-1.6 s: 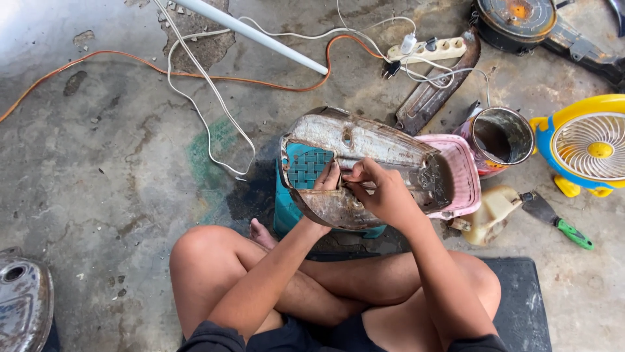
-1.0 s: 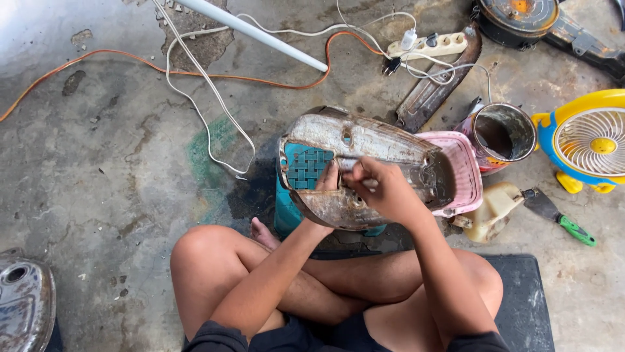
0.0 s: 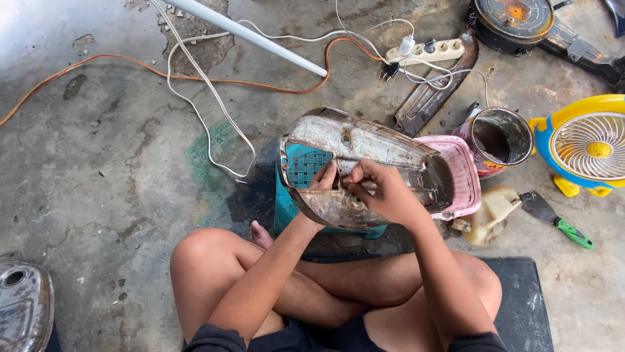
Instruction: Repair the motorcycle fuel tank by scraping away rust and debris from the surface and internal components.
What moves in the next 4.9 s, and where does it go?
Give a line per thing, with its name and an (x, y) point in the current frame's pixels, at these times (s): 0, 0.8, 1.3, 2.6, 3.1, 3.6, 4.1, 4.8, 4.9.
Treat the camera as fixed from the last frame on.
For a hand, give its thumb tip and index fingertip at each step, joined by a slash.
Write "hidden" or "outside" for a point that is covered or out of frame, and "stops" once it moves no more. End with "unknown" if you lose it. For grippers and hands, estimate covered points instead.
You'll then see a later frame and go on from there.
small metal scraping tool: (363, 184) (363, 183) (360, 177) (360, 181) (359, 179) (364, 188) (356, 175) (356, 174) (359, 181)
left hand: (336, 158)/(345, 163) (337, 164)/(341, 159) (339, 155)/(345, 153) (338, 156)/(346, 157) (339, 154)/(345, 155) (335, 157)/(344, 176) (335, 154)/(347, 169) (337, 154)/(347, 156) (336, 156)/(346, 159)
right hand: (349, 187)/(355, 183) (348, 182)/(351, 180) (346, 177)/(349, 177) (346, 179)/(351, 183) (344, 180)/(349, 183) (353, 188)/(356, 190) (343, 172)/(345, 176) (344, 171)/(345, 175) (349, 182)/(350, 185)

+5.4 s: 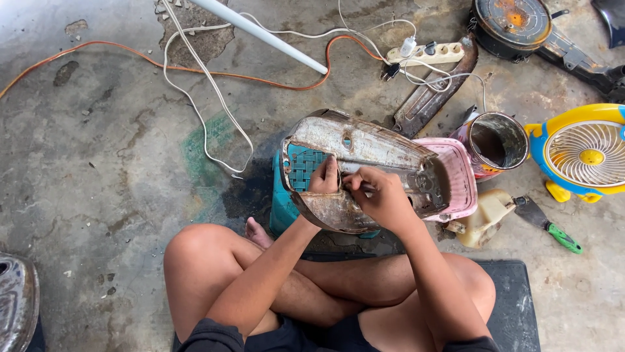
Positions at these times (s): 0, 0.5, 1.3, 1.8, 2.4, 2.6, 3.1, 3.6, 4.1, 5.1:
small metal scraping tool: (362, 188) (356, 174) (359, 181) (364, 187) (362, 188) (358, 174) (364, 189) (360, 174) (361, 187) (361, 187)
left hand: (333, 158)/(345, 167) (335, 149)/(349, 162) (336, 151)/(347, 168) (334, 159)/(344, 171) (332, 156)/(342, 176) (335, 151)/(349, 169) (336, 154)/(342, 179) (339, 148)/(349, 175) (335, 153)/(342, 176) (333, 154)/(343, 173)
right hand: (350, 186)/(353, 190) (346, 171)/(347, 175) (349, 182)/(351, 185) (355, 186)/(355, 189) (353, 189)/(354, 192) (350, 173)/(350, 177) (353, 189)/(356, 194) (351, 172)/(351, 177) (352, 187)/(353, 190) (351, 187)/(352, 190)

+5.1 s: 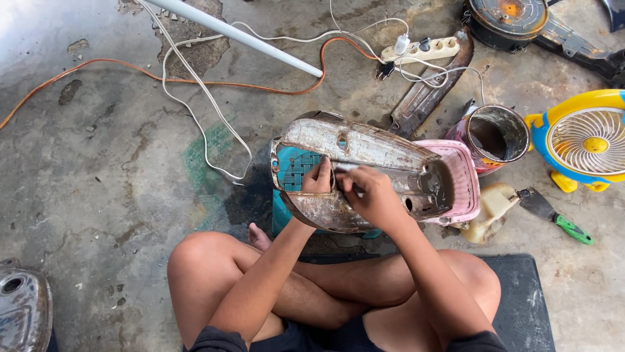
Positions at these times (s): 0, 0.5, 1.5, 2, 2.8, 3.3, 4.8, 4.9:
rusty metal tank shell: (360, 165) (362, 168) (361, 166) (363, 167) (364, 163) (363, 188) (354, 179) (354, 178)
left hand: (328, 156)/(339, 175) (330, 157)/(340, 177) (329, 152)/(342, 171) (329, 159)/(338, 178) (339, 153)/(339, 157) (329, 162)/(338, 169) (326, 171)/(325, 172) (326, 173)/(329, 173)
right hand: (345, 188)/(346, 191) (351, 193)/(351, 200) (343, 177)/(342, 181) (349, 191)/(348, 196) (353, 178)/(351, 177) (356, 182)/(348, 185) (342, 192)/(346, 190) (340, 182)/(343, 182)

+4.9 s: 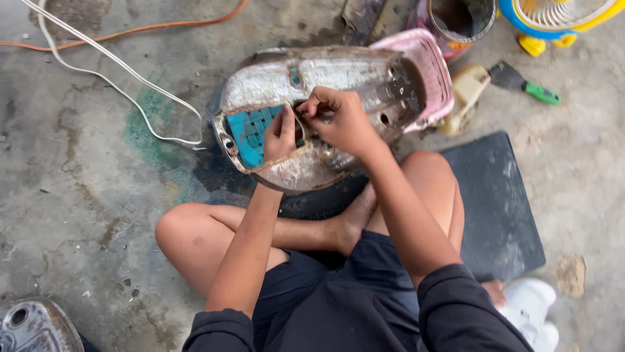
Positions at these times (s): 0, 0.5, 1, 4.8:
rusty metal tank shell: (322, 108) (328, 100) (322, 96) (324, 67)
small metal scraping tool: (314, 114) (327, 120) (323, 116) (323, 72)
left hand: (290, 111)/(294, 109) (245, 148)/(228, 116) (174, 251)/(172, 254) unknown
right hand: (306, 121)/(310, 119) (316, 124)/(316, 122) (312, 117)/(315, 115) (316, 88)/(319, 89)

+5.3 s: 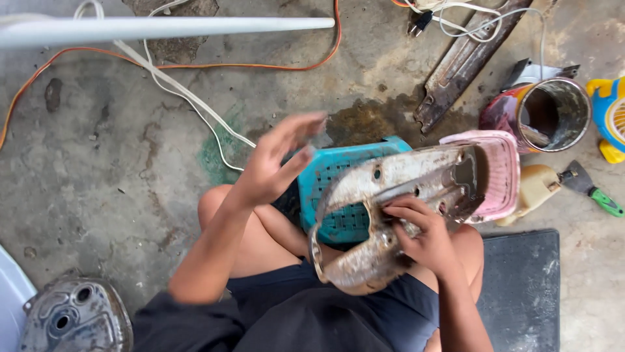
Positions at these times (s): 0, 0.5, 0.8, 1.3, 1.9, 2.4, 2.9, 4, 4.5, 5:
rusty metal tank shell: (402, 203) (399, 257) (393, 245) (391, 248) (391, 241) stops
small metal scraping tool: (402, 221) (409, 255) (397, 251) (383, 247) (383, 241) (393, 240) (394, 246) (386, 242) (398, 236) (402, 234)
left hand: (312, 153)/(320, 113) (345, 316)/(318, 249) (345, 296)/(334, 242) (349, 284)/(340, 249) (346, 280)/(341, 249) (346, 279)/(342, 249) (345, 280)/(342, 250) (346, 275)/(344, 245) stops
right hand: (394, 217)/(385, 210) (396, 251)/(388, 244) (387, 248)/(374, 237) (371, 242)/(362, 236) (367, 238)/(361, 234) (375, 239)/(367, 235) (377, 245)/(371, 240) (380, 240)/(372, 232) (382, 235)/(374, 228) (379, 235)/(374, 229)

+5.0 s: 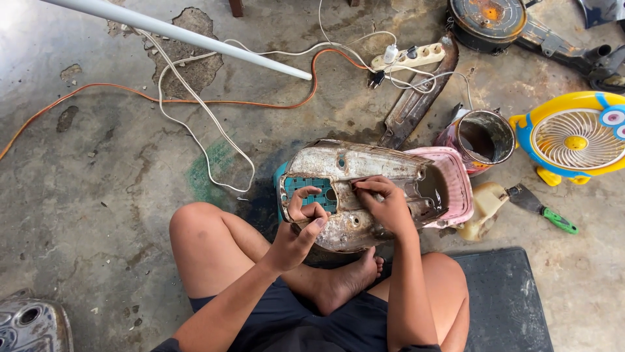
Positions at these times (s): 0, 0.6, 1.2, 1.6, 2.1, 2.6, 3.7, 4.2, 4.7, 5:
small metal scraping tool: (372, 195) (361, 204) (361, 206) (355, 198) (360, 209) (357, 206) (356, 199) (357, 205) stops
right hand: (352, 197)/(347, 190) (346, 203)/(338, 196) (344, 202)/(338, 196) (342, 194)/(336, 190) (347, 204)/(340, 199) (345, 203)/(337, 197) (343, 196)/(338, 192) (343, 201)/(338, 197) stops

